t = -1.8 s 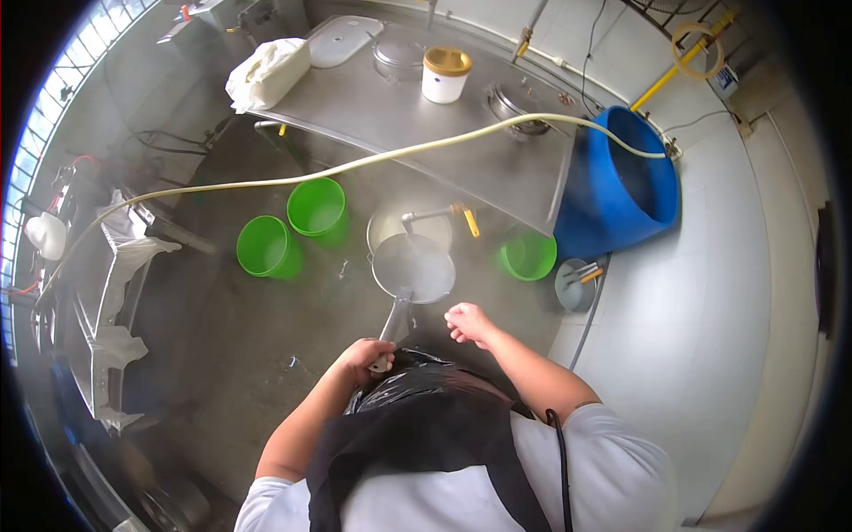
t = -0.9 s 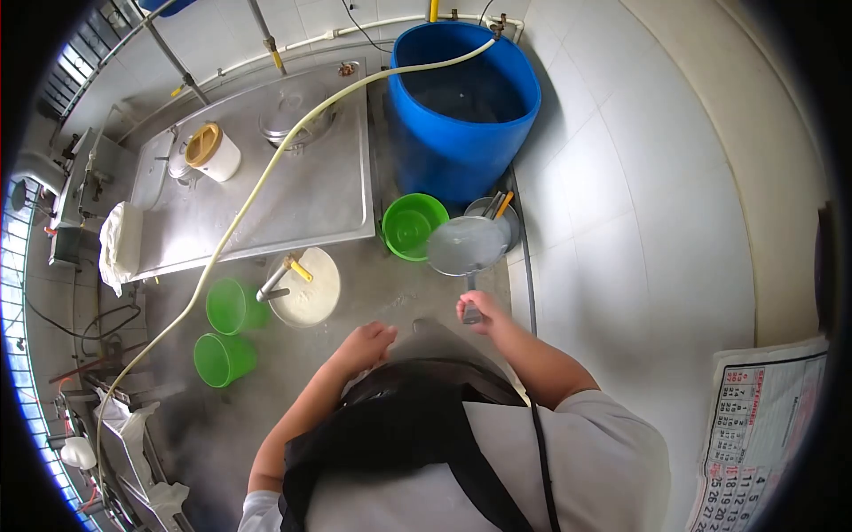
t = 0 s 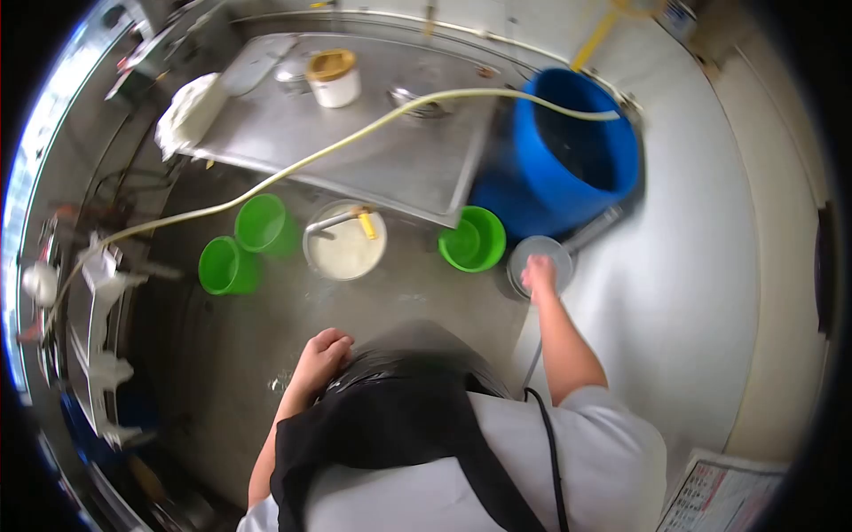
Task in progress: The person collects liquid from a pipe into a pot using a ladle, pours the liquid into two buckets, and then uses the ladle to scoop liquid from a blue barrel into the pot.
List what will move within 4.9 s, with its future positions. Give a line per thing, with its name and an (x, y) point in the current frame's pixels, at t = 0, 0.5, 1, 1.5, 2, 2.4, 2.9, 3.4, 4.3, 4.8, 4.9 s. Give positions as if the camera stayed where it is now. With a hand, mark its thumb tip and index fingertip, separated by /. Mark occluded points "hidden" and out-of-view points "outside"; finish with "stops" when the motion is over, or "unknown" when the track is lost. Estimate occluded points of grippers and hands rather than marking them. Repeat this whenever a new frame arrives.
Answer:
green plastic bucket: (228, 266) (228, 266) (228, 266) (228, 266) (228, 266) (221, 303) (207, 387) (213, 405) (216, 364) stops
green plastic bucket: (266, 225) (266, 225) (266, 225) (266, 225) (266, 225) (248, 252) (213, 313) (210, 330) (208, 316) stops
left hand: (345, 337)/(350, 341) (245, 367)/(253, 370) (202, 354)/(216, 360) (196, 329)/(203, 339) (222, 283)/(232, 293) (221, 322)/(225, 322) (221, 401)/(224, 400) (229, 421)/(233, 419) (238, 374)/(247, 376) (256, 330)/(261, 339) (262, 323)/(266, 332)
right hand: (530, 255)/(529, 257) (303, 306)/(309, 310) (232, 301)/(237, 286) (240, 254)/(246, 250) (260, 242)/(279, 246) (257, 260)/(262, 256) (219, 300)/(221, 301) (214, 315)/(217, 316) (266, 302)/(271, 300) (335, 306)/(336, 307) (332, 303)/(333, 304)

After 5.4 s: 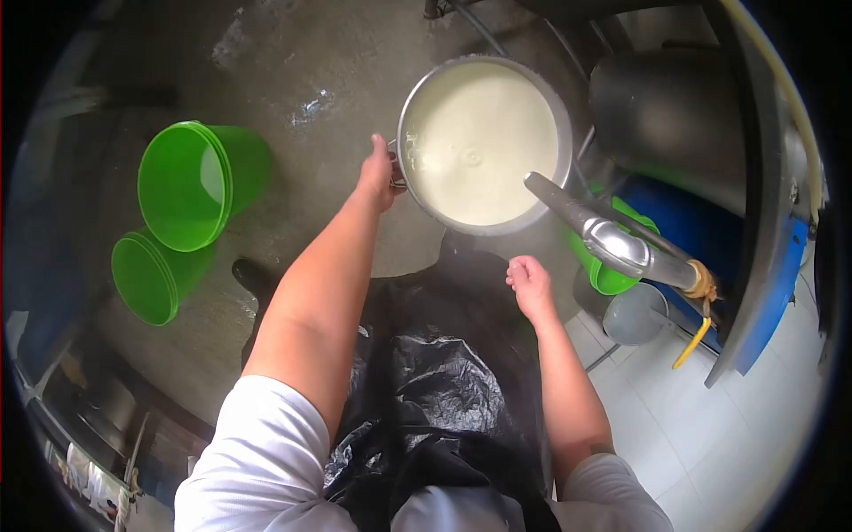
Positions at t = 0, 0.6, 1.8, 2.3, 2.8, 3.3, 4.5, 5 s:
large metal pot: (483, 145) (472, 168) (392, 260) (379, 293) (351, 287) (353, 269) (357, 257) (358, 249)
left hand: (378, 135)/(394, 152) (376, 173)/(396, 185) (299, 275)/(317, 275) (279, 326)/(301, 317) (250, 335)/(272, 326) (253, 330)/(277, 322) (268, 315)/(292, 310) (272, 310)/(295, 304)
right hand: (514, 261)/(509, 263) (546, 239)/(543, 241) (454, 191)/(445, 202) (454, 215)/(444, 229) (435, 204)/(424, 210) (437, 198)/(431, 198) (430, 193)/(424, 196) (431, 188)/(424, 194)

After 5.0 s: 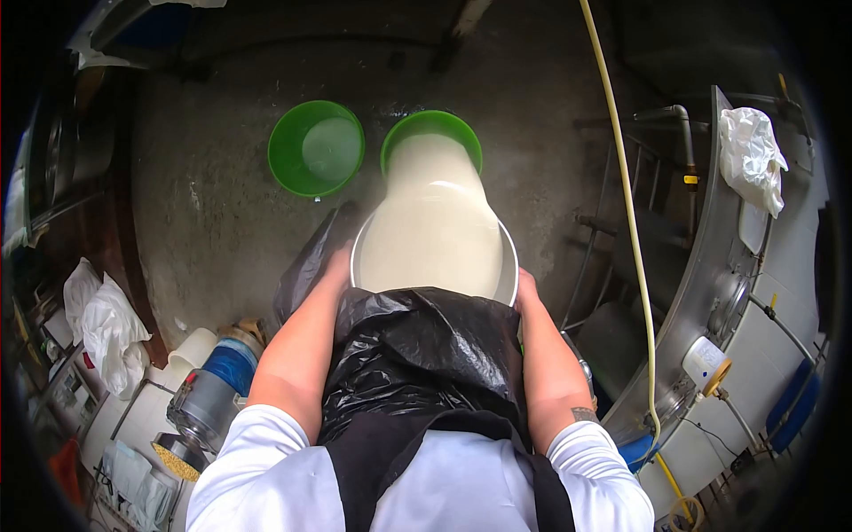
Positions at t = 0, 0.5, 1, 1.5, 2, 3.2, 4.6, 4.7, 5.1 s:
large metal pot: (434, 253) (434, 253) (433, 250) (433, 252) (433, 253) (425, 253) (375, 221) (374, 221) (370, 216)
left hand: (352, 236)/(362, 245) (353, 234)/(367, 243) (361, 233)/(370, 240) (374, 236)/(382, 241) (373, 235)/(381, 242) (359, 247)/(371, 250) (318, 231)/(336, 235) stops
right hand: (507, 263)/(499, 261) (507, 259)/(499, 261) (504, 260)/(497, 261) (501, 259)/(495, 262) (501, 259)/(495, 264) (497, 249)/(491, 249) (433, 184)/(435, 193) (430, 181)/(434, 189) (424, 176)/(428, 184)

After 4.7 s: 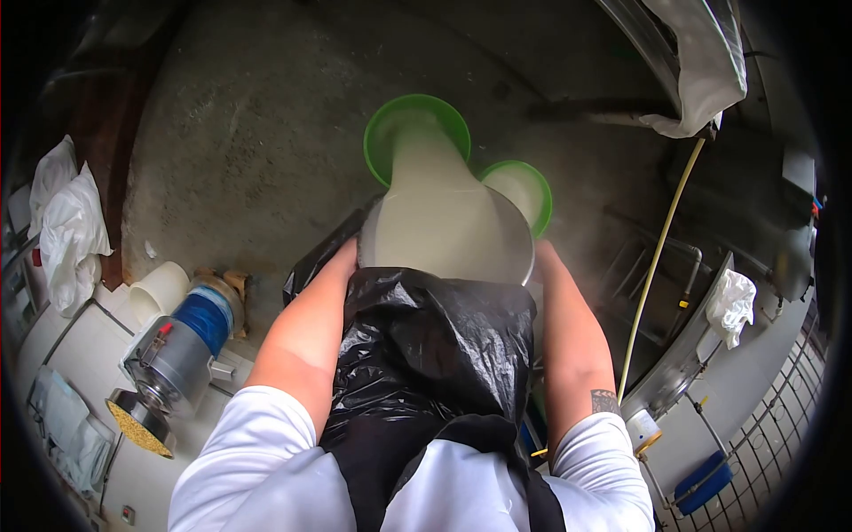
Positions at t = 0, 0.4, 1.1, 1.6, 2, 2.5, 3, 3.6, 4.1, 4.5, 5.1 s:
large metal pot: (446, 239) (444, 233) (449, 232) (451, 229) (456, 229) (456, 225) (460, 223) (457, 222) (482, 244) (500, 269) (525, 320)
right hand: (517, 231)/(511, 236) (515, 225)/(509, 229) (523, 229)/(519, 234) (521, 230)/(521, 235) (520, 234)/(527, 243) (528, 234)/(533, 242) (538, 228)/(544, 232) (519, 236)/(519, 237) (540, 271)/(540, 272) (576, 292)/(576, 295) (593, 304)/(595, 308)

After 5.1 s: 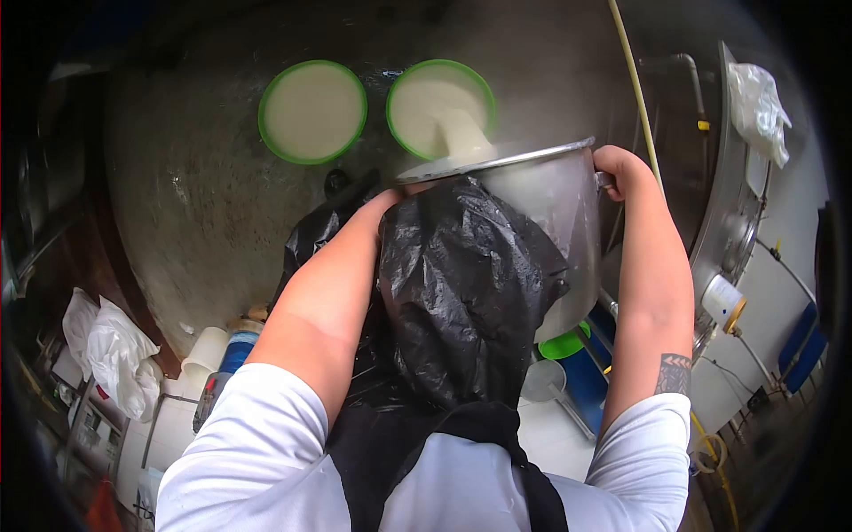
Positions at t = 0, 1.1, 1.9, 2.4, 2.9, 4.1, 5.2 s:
large metal pot: (516, 219) (553, 253) (557, 261) stops
left hand: (420, 190)/(425, 195) (457, 307)/(450, 294) (560, 382)/(536, 358) (582, 44)/(516, 17) unknown
right hand: (588, 165)/(592, 169) (522, 279)/(514, 279) (600, 327)/(590, 328) (708, 197)/(696, 203) unknown

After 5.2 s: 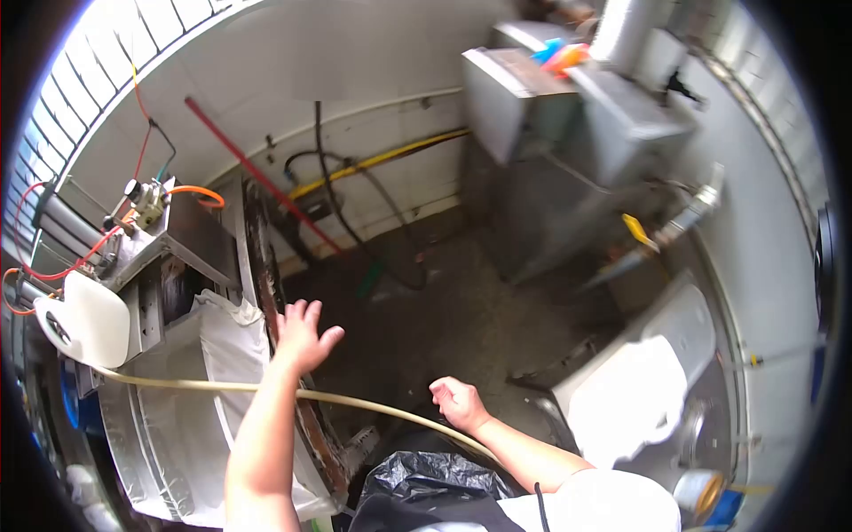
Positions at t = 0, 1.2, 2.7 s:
left hand: (341, 335)/(317, 305) outside unknown
right hand: (435, 385)/(436, 388) outside outside

